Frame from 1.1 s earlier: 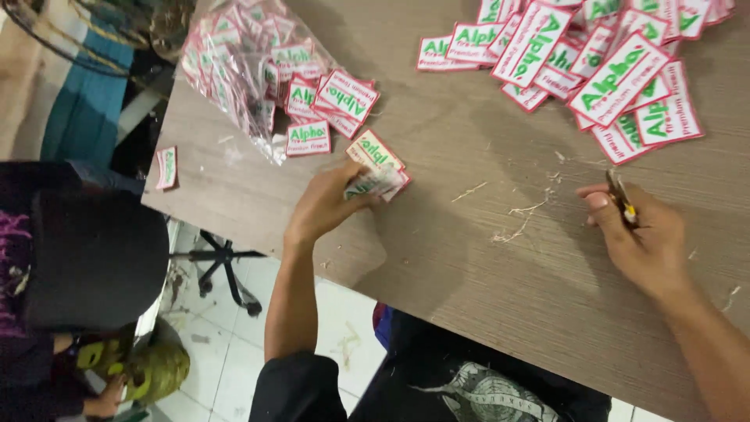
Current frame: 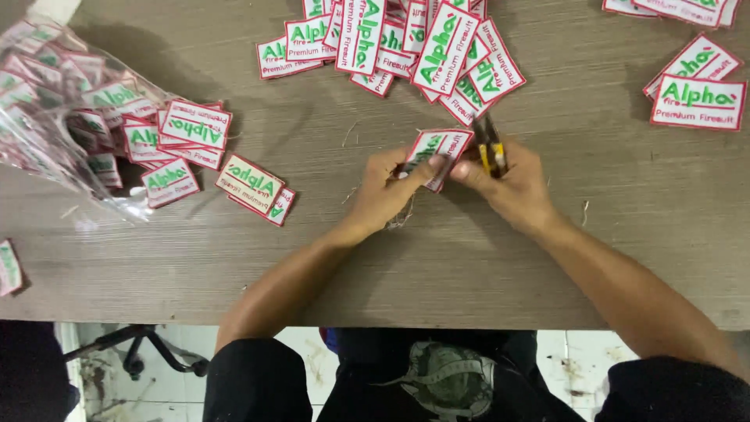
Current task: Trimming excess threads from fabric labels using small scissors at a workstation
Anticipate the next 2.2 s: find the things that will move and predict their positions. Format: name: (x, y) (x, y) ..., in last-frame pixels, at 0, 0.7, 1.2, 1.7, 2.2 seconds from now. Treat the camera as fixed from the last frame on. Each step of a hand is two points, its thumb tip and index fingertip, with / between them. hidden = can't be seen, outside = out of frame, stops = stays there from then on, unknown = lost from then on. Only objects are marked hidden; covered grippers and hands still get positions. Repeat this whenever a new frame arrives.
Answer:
red-bordered white Alpha fabric label: (436, 158) (407, 139) (420, 157) (422, 190) (424, 344)
small yellow and black thread snips: (490, 147) (502, 147) (481, 169) (463, 204) (473, 361)
left hand: (445, 160)/(437, 168) (413, 148)/(411, 146) (423, 169)/(420, 163) (420, 199)/(423, 203) (419, 342)/(413, 360)
right hand: (446, 162)/(463, 162) (472, 144)/(468, 158) (453, 169)/(467, 180) (437, 205)/(451, 216) (436, 350)/(450, 370)

